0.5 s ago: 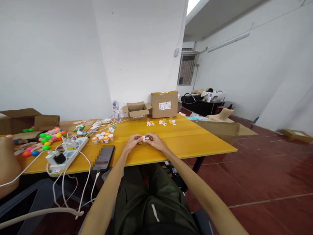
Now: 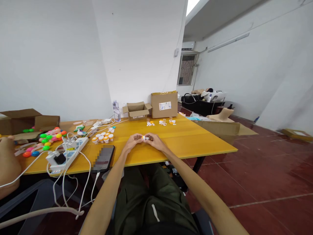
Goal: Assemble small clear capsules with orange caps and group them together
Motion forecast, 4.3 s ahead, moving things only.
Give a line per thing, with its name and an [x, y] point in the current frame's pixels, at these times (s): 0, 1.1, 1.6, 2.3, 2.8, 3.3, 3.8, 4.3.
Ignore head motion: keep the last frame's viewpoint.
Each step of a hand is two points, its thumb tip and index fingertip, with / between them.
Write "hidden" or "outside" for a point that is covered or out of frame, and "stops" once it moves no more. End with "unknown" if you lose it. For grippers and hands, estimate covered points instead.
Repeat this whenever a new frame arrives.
clear capsule with orange cap: [145, 138] [145, 138] [144, 138] [144, 139] [144, 139] [143, 138] [145, 133] [124, 134]
left hand: [145, 139]/[143, 138] [145, 138]/[142, 138] [144, 137]/[142, 137] [144, 138]/[142, 137] [144, 137]/[142, 137] [146, 140]/[142, 137] [144, 144]/[145, 144] [144, 150]/[148, 145]
right hand: [143, 142]/[143, 140] [142, 144]/[143, 138] [142, 141]/[143, 139] [142, 140]/[144, 140] [142, 139]/[144, 142] [143, 144]/[139, 137] [144, 137]/[141, 132] [124, 138]/[120, 134]

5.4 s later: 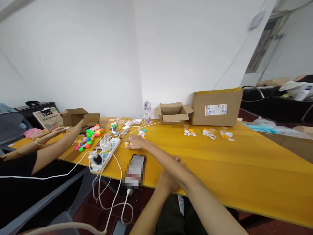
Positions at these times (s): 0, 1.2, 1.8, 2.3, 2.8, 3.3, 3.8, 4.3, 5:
bunch of orange-capped capsules: [131, 143] [158, 130] [162, 128] stops
clear capsule shell: [186, 127] [186, 127] [186, 127] hidden hidden hidden hidden [172, 146] hidden
bunch of small white plastic parts: [189, 133] [189, 133] [189, 133] [186, 132] [186, 133] [183, 145] [176, 157] [177, 155] [181, 157]
left hand: [185, 173]/[188, 169] [183, 171]/[186, 165] [182, 170]/[186, 165] [183, 171]/[186, 165] [182, 169]/[185, 164] [180, 168]/[181, 157] [172, 160]/[170, 152] [172, 157]/[173, 152] [174, 151]/[177, 149]
right hand: [126, 149]/[124, 145] [155, 133]/[155, 132] [164, 129]/[162, 129] [179, 131]/[180, 128] [179, 134]/[178, 132] [176, 146]/[173, 142] [170, 158]/[165, 152] [177, 150]/[175, 149] [180, 146]/[177, 146]

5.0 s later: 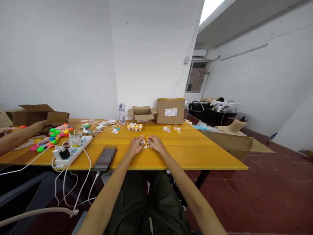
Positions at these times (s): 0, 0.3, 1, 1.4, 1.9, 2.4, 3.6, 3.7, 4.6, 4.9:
left hand: [142, 144]/[144, 142] [142, 144]/[143, 141] [142, 144]/[140, 140] [143, 145]/[141, 141] [144, 146]/[143, 140] [138, 138]/[140, 138] [140, 142]/[143, 140] [136, 140]/[139, 138] [135, 142]/[139, 138] [135, 144]/[139, 141]
right hand: [146, 140]/[144, 140] [147, 142]/[146, 141] [152, 137]/[149, 139] [151, 140]/[148, 142] [150, 142]/[148, 142] [151, 139]/[148, 140] [153, 142]/[151, 139] stops

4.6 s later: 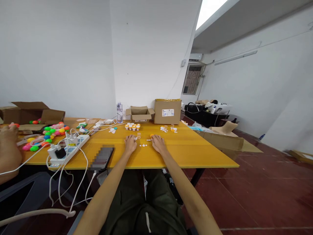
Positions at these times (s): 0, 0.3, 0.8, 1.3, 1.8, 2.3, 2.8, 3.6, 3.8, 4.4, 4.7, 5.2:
round white plastic base: [135, 138] [136, 139] [136, 139] [136, 137] [142, 140] [145, 146] stops
left hand: [133, 141]/[137, 138] [133, 143]/[137, 140] [134, 141]/[136, 141] [135, 135]/[136, 138] [143, 142]/[145, 143] [145, 147]/[145, 148] [145, 147]/[145, 146] [139, 146]/[143, 144] [138, 145]/[141, 144] [142, 145]/[142, 147] [140, 144]/[142, 146] [143, 143]/[144, 146]
right hand: [151, 140]/[149, 139] [151, 140]/[149, 140] [143, 145]/[141, 146] [145, 142]/[143, 144] [150, 140]/[147, 140] [148, 142]/[146, 142] [146, 144]/[144, 145] [148, 144]/[146, 145] [148, 143]/[146, 145] [147, 143]/[146, 145] [145, 147]/[143, 146] [142, 148]/[142, 147]

